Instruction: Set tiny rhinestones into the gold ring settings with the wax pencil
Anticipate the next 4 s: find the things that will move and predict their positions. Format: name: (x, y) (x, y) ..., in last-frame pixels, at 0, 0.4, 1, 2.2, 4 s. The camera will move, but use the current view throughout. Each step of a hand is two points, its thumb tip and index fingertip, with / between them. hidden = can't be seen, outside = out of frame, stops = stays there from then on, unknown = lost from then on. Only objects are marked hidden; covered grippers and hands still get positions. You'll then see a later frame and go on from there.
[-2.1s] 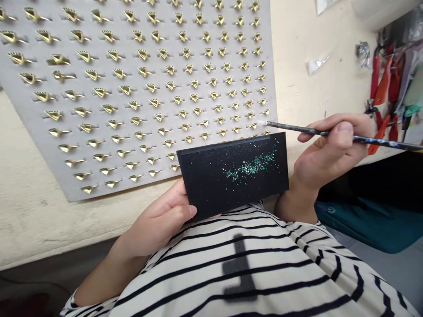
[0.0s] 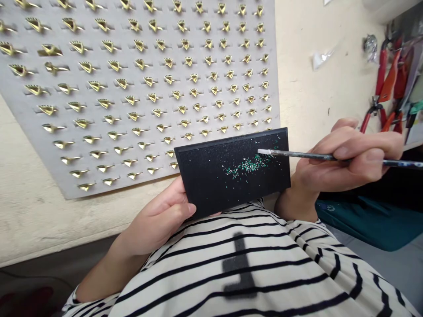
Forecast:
wax pencil: (345, 159) (345, 157) (332, 134) (338, 145) (340, 154)
left hand: (201, 204)/(214, 173) (201, 202)/(214, 170) (202, 205)/(215, 177) (201, 205)/(215, 182) (201, 205)/(214, 181)
right hand: (387, 149)/(340, 162) (393, 141)/(339, 152) (331, 120)/(303, 126) (374, 133)/(327, 138) (389, 141)/(336, 148)

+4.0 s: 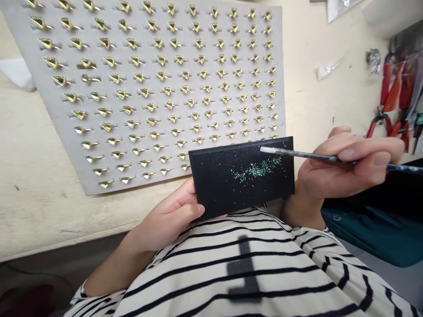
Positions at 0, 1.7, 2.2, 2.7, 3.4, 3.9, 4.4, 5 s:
wax pencil: (345, 161) hidden hidden (330, 146) (332, 151) (330, 151) (327, 150) (325, 150)

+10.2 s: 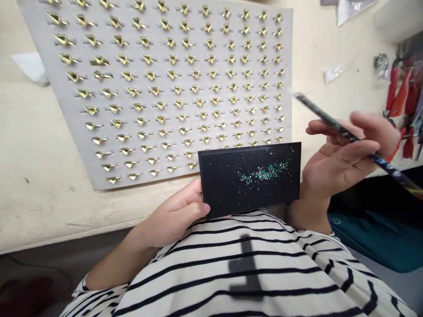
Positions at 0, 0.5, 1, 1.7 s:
black rhinestone tray: (251, 180) (257, 191) (253, 194) (243, 185)
wax pencil: (360, 145) (344, 137) (318, 124) (314, 112)
gray foam board of gold rings: (186, 93) (186, 93) (183, 94) (175, 88)
left hand: (213, 207)/(230, 176) (213, 217)/(236, 181) (210, 219)/(234, 198) (203, 214)/(218, 176)
right hand: (371, 144)/(359, 119) (312, 153)/(322, 137) (271, 163)/(295, 136) (271, 146)/(291, 119)

